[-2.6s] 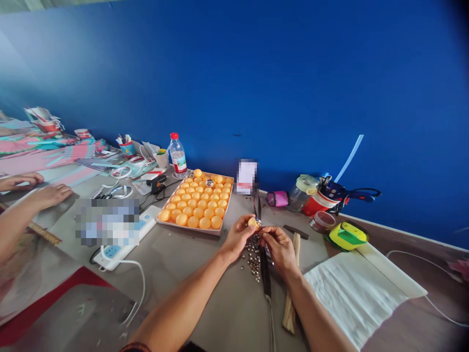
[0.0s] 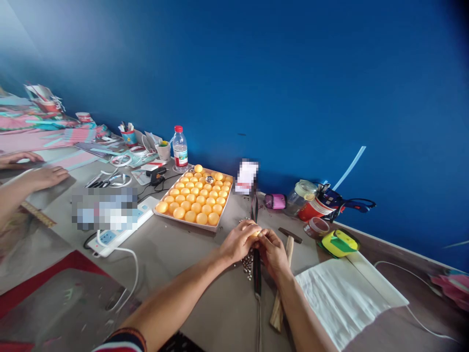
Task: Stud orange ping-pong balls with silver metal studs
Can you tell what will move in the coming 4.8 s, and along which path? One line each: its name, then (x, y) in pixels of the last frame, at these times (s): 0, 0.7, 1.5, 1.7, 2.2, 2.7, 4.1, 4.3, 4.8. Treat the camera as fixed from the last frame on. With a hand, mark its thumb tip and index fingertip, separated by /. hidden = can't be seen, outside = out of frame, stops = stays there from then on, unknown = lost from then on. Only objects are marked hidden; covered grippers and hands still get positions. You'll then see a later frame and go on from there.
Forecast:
orange ping-pong ball with silver studs: (257, 234) (240, 218) (247, 221) (251, 226) (252, 227) (252, 229) (245, 220) (247, 221) (250, 224)
left hand: (257, 236)/(265, 230) (246, 219)/(244, 212) (251, 225)/(250, 216) (255, 229)/(255, 220) (257, 231)/(256, 221) (257, 232)/(257, 223) (250, 223)/(246, 214) (252, 225)/(249, 216) (255, 229)/(253, 218)
right hand: (259, 233)/(261, 237) (249, 242)/(245, 240) (257, 235)/(257, 236) (259, 233)/(258, 235) (258, 234)/(257, 236) (258, 232)/(260, 236) (258, 237)/(259, 241) (260, 233)/(261, 233) (259, 232)/(259, 232)

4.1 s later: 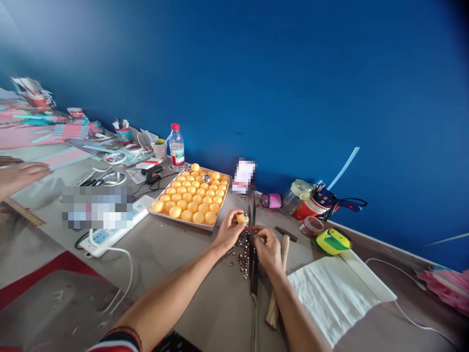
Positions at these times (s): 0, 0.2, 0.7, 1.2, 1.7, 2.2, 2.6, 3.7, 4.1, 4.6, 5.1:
orange ping-pong ball with silver studs: (242, 219) (243, 220) (247, 223) (249, 225) (250, 227) (239, 218) (239, 218) (245, 223) (247, 225) (249, 228) (240, 219)
left hand: (247, 223)/(243, 213) (249, 224)/(245, 215) (252, 228)/(249, 217) (255, 230)/(252, 220) (255, 233)/(252, 223) (246, 221)/(242, 209) (246, 221)/(243, 210) (250, 228)/(250, 216) (253, 231)/(253, 218) (254, 234)/(255, 222) (247, 223)/(242, 212)
right hand: (255, 236)/(256, 240) (257, 232)/(258, 232) (255, 231)/(256, 231) (257, 232)/(257, 233) (256, 232)/(258, 235) (250, 236)/(249, 235) (242, 244)/(237, 243) (255, 231)/(255, 231) (255, 231)/(255, 234) (255, 232)/(257, 235) (242, 245)/(239, 237)

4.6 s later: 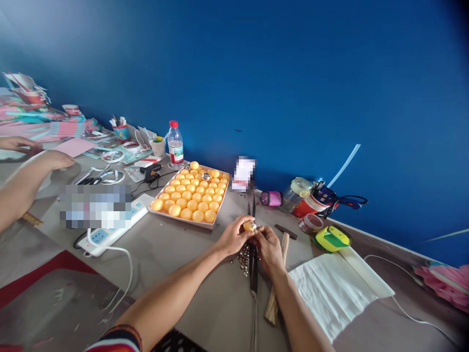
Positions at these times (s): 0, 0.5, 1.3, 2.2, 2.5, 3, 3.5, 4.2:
orange ping-pong ball with silver studs: (249, 226) (240, 217) (242, 219) (249, 224) (250, 224) (250, 225) (248, 225) (243, 219)
left hand: (254, 233)/(255, 220) (246, 222)/(242, 210) (248, 223)/(245, 213) (254, 229)/(251, 217) (255, 229)/(251, 218) (255, 230)/(251, 219) (253, 230)/(250, 219) (248, 224)/(243, 213)
right hand: (254, 230)/(257, 233) (242, 243)/(239, 235) (257, 230)/(257, 231) stops

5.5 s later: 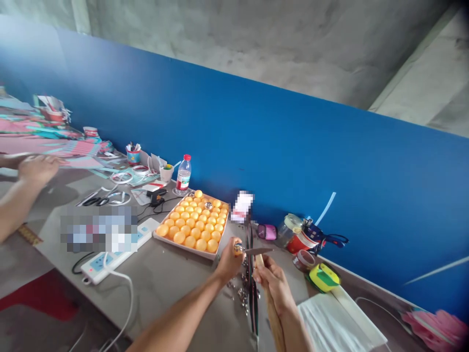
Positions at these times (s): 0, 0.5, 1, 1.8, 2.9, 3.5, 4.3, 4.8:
wooden-handled hammer: (270, 303) (274, 302) (265, 303) (270, 299) (268, 301) (268, 301) (260, 300) (267, 299)
left hand: (241, 254)/(242, 245) (241, 256)/(245, 247) (243, 256)/(245, 249) (244, 255)/(245, 247) (244, 255)/(246, 248) (246, 252)/(245, 245) (240, 235)/(243, 242) (239, 234)/(241, 242)

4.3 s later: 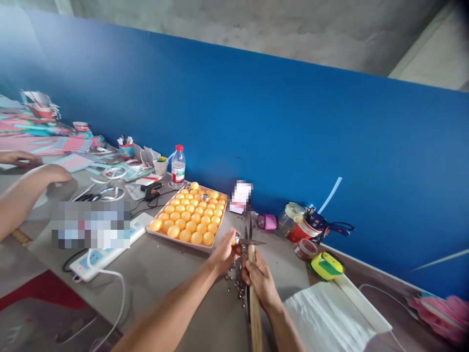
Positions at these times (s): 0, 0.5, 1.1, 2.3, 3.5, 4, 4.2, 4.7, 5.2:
orange ping-pong ball with silver studs: (237, 239) (235, 238) (234, 236) (231, 232) (244, 235) (247, 238) stops
wooden-handled hammer: (254, 295) (262, 294) (275, 293) (268, 291) stops
left hand: (236, 228)/(239, 234) (235, 226)/(238, 234) (234, 227)/(236, 228) (238, 231)/(234, 226) (243, 237)/(244, 226) (246, 241)/(246, 231) (245, 240)/(248, 232) (241, 233)/(248, 233) (243, 233)/(251, 236)
right hand: (250, 257)/(250, 257) (251, 254)/(252, 259) (275, 252)/(275, 250) (269, 263)/(265, 256) (269, 263)/(264, 264) (264, 254)/(262, 257) (266, 250)/(264, 249) (258, 244)/(260, 244) (255, 248)/(255, 250)

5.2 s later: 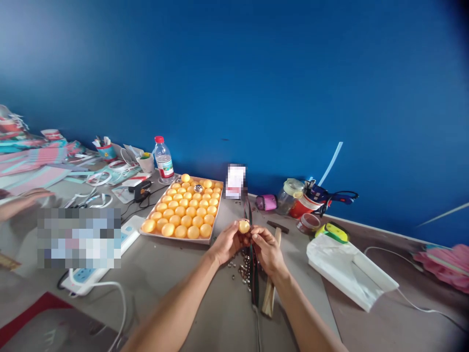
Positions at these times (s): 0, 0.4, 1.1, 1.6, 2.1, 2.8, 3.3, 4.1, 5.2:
orange ping-pong ball with silver studs: (244, 226) (245, 228) (246, 229) (246, 228) (235, 221) (243, 226) (246, 229) (248, 231) (241, 224)
left hand: (239, 221)/(248, 222) (241, 224)/(248, 226) (242, 225)/(248, 228) (241, 223)/(247, 226) (231, 217)/(235, 222) (239, 222)/(243, 223) (241, 225)/(247, 226) (242, 225)/(247, 228) (237, 221)/(241, 224)
right hand: (253, 235)/(254, 235) (250, 234)/(250, 236) (250, 236)/(250, 238) (253, 233)/(254, 235) (240, 250)/(235, 246) (251, 234)/(253, 237) (250, 235)/(250, 238) (253, 233)/(255, 234) (246, 238)/(245, 240)

